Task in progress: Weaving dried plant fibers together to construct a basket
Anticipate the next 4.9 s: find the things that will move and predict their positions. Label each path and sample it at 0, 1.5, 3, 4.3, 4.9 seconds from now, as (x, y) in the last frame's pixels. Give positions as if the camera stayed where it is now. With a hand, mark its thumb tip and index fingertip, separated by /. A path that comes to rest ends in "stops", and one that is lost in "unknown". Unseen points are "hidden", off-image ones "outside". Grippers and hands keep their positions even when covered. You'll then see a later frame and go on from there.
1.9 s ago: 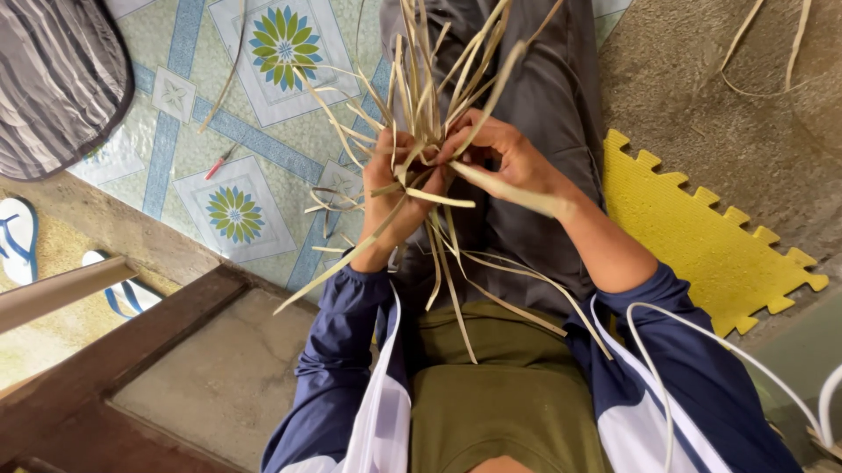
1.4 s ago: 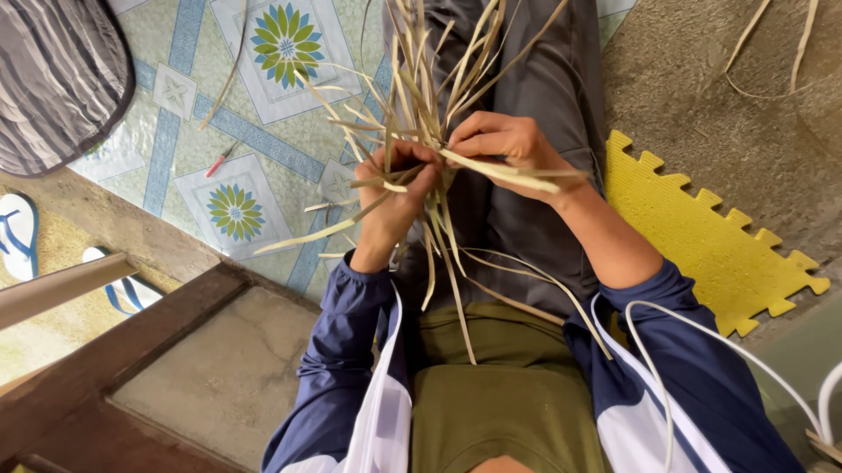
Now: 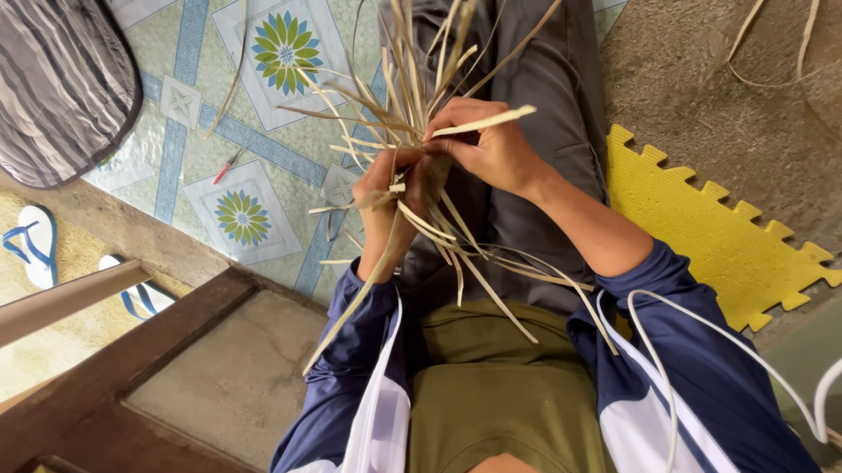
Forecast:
partly woven dried-fiber basket: (421, 152) (417, 69) outside (111, 6) outside
left hand: (426, 158)/(423, 158) (355, 74)/outside outside (179, 92)/(207, 61) outside
right hand: (422, 143)/(424, 142) (395, 103)/(411, 68) (437, 86)/outside (417, 165)/(433, 96) outside

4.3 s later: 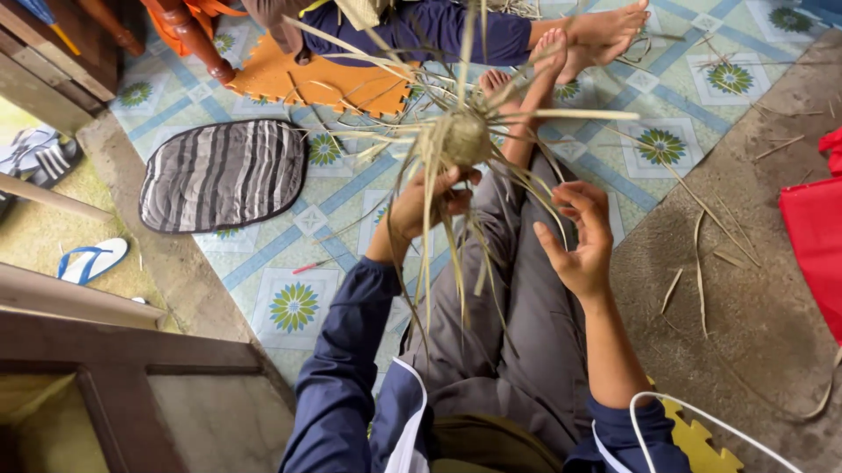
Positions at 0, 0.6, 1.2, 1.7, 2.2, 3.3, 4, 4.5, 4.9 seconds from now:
partly woven dried-fiber basket: (460, 139) (398, 91) (529, 162) (549, 203) (534, 198) (536, 193) (523, 206) stops
left hand: (459, 167)/(467, 166) (408, 118)/(403, 119) (521, 176)/(506, 163) (511, 241)/(515, 184) (455, 246)/(444, 229) (534, 193)/(537, 190) (521, 209)/(518, 211) (522, 208)/(519, 209) (514, 205)/(513, 210)
right hand: (535, 222)/(559, 190) (637, 452)/(603, 456) (602, 227)/(608, 213) (558, 222)/(551, 208) (537, 220)/(537, 203) (535, 212)/(540, 195) (540, 213)/(541, 203) (528, 219)/(526, 212) (528, 222)/(526, 207)

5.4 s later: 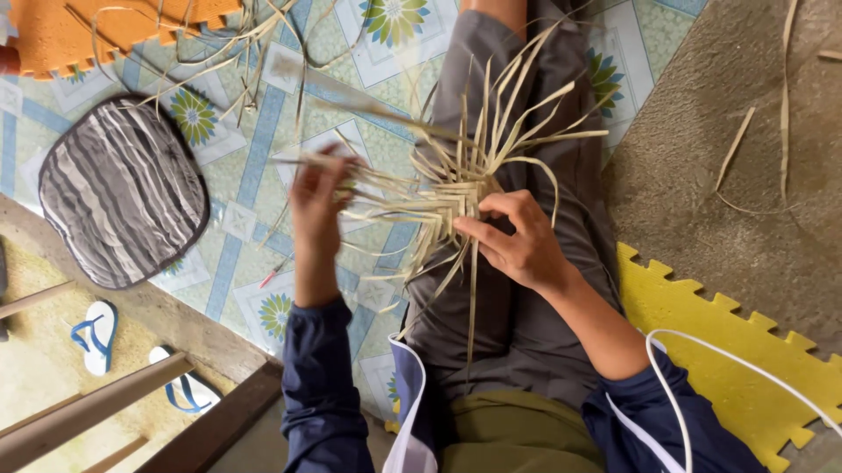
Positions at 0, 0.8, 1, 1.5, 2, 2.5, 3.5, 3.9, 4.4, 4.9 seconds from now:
partly woven dried-fiber basket: (460, 201) (471, 206) (470, 208) (469, 210) (478, 216) (482, 220) (482, 224) (477, 228) (484, 222) (488, 219)
left hand: (343, 158)/(339, 147) (476, 204)/(475, 210) (474, 200)/(469, 211) (480, 204)/(471, 222) (487, 224)/(471, 237) (486, 220)/(480, 231) (489, 227)/(481, 228) (487, 230)/(484, 227) (494, 226)/(490, 238) (482, 232)/(485, 236)
right hand: (469, 230)/(457, 222) (485, 247)/(472, 230) (484, 241)/(483, 220) (486, 232)/(488, 209) (489, 213)/(492, 209) (493, 222)/(492, 210) (486, 221)/(495, 216) (488, 231)/(488, 220) (493, 217)/(495, 197) (493, 214)/(504, 208)

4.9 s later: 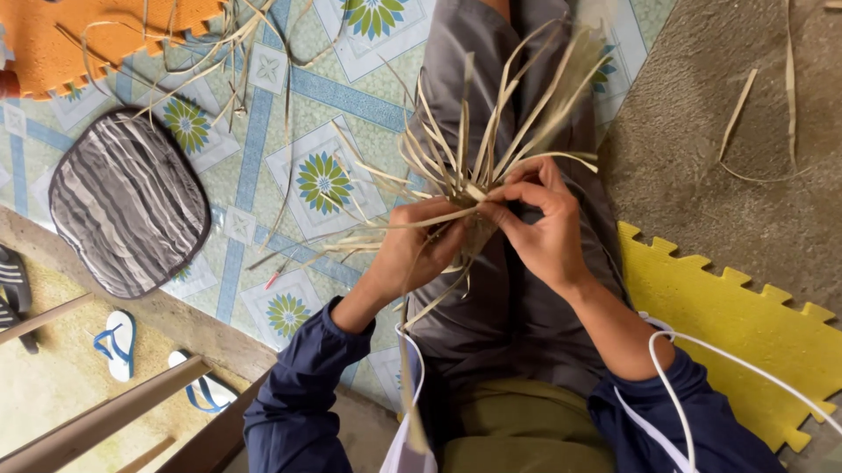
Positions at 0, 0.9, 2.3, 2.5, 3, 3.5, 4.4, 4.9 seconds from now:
partly woven dried-fiber basket: (474, 210) (468, 222) (447, 211) (446, 213) (442, 227) (439, 224) (457, 218) (448, 222)
left hand: (468, 223)/(471, 228) (473, 215)/(476, 219) (448, 209)/(451, 213) (446, 205)/(449, 210) (455, 230)/(454, 235) (438, 213)/(437, 212) (458, 220)/(456, 207) (454, 221)/(451, 213)
right hand: (479, 204)/(490, 198) (460, 258)/(479, 219) (454, 240)/(453, 216) (458, 245)/(446, 226) (452, 226)/(440, 208) (459, 226)/(446, 213) (465, 225)/(463, 223) (456, 204)/(442, 177)

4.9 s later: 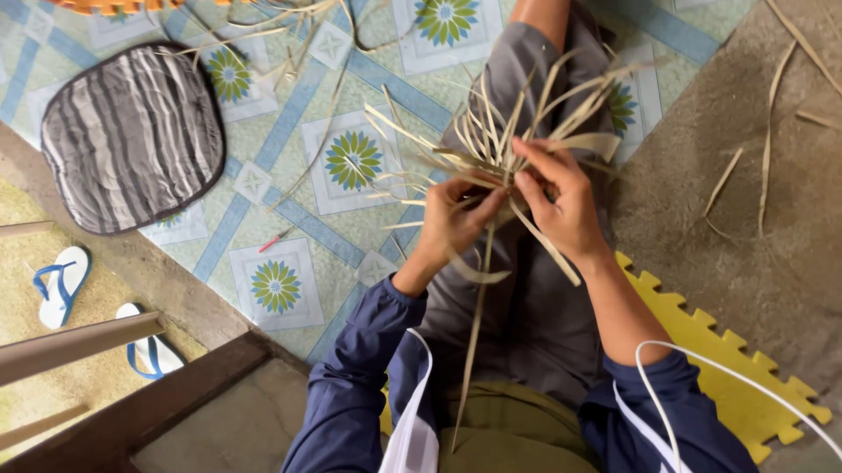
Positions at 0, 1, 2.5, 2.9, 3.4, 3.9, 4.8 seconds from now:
partly woven dried-fiber basket: (504, 189) (499, 187) (490, 187) (490, 188) (482, 202) (489, 195) (483, 201)
left hand: (511, 188)/(506, 184) (504, 195)/(500, 191) (497, 178)/(489, 184) (500, 184)/(483, 183) (493, 188)/(473, 187) (490, 196)/(475, 187) (491, 199)/(463, 183)
right hand: (517, 173)/(512, 146) (511, 182)/(515, 171) (492, 196)/(493, 193) (500, 224)/(496, 199) (492, 205)/(493, 199) (502, 183)/(509, 178) (491, 221)/(487, 219)

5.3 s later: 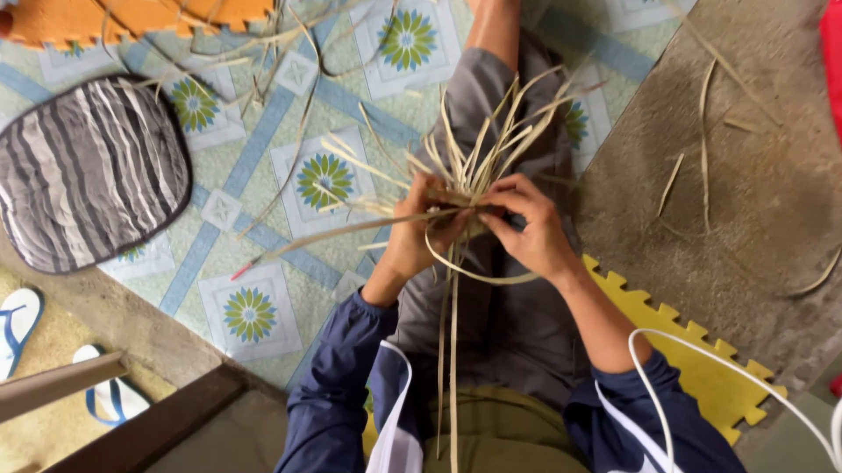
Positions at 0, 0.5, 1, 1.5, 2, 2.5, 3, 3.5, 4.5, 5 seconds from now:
partly woven dried-fiber basket: (466, 213) (462, 212) (456, 210) (457, 207) (455, 208) (455, 214) (454, 210) stops
left hand: (469, 214)/(442, 199) (466, 206)/(439, 204) (467, 202)/(462, 197) (464, 202)/(460, 195) (460, 207)/(453, 208) (460, 206)/(450, 212) (459, 200)/(440, 178) (456, 201)/(431, 182) (457, 199)/(424, 184) (461, 204)/(454, 197)
right hand: (480, 214)/(477, 202) (473, 212)/(478, 203) (462, 206)/(457, 207) (471, 197)/(470, 186) (458, 192)/(466, 187) (463, 215)/(459, 220) (464, 215)/(463, 207) (466, 185)/(469, 187) (470, 201)/(459, 189) (464, 203)/(465, 196)

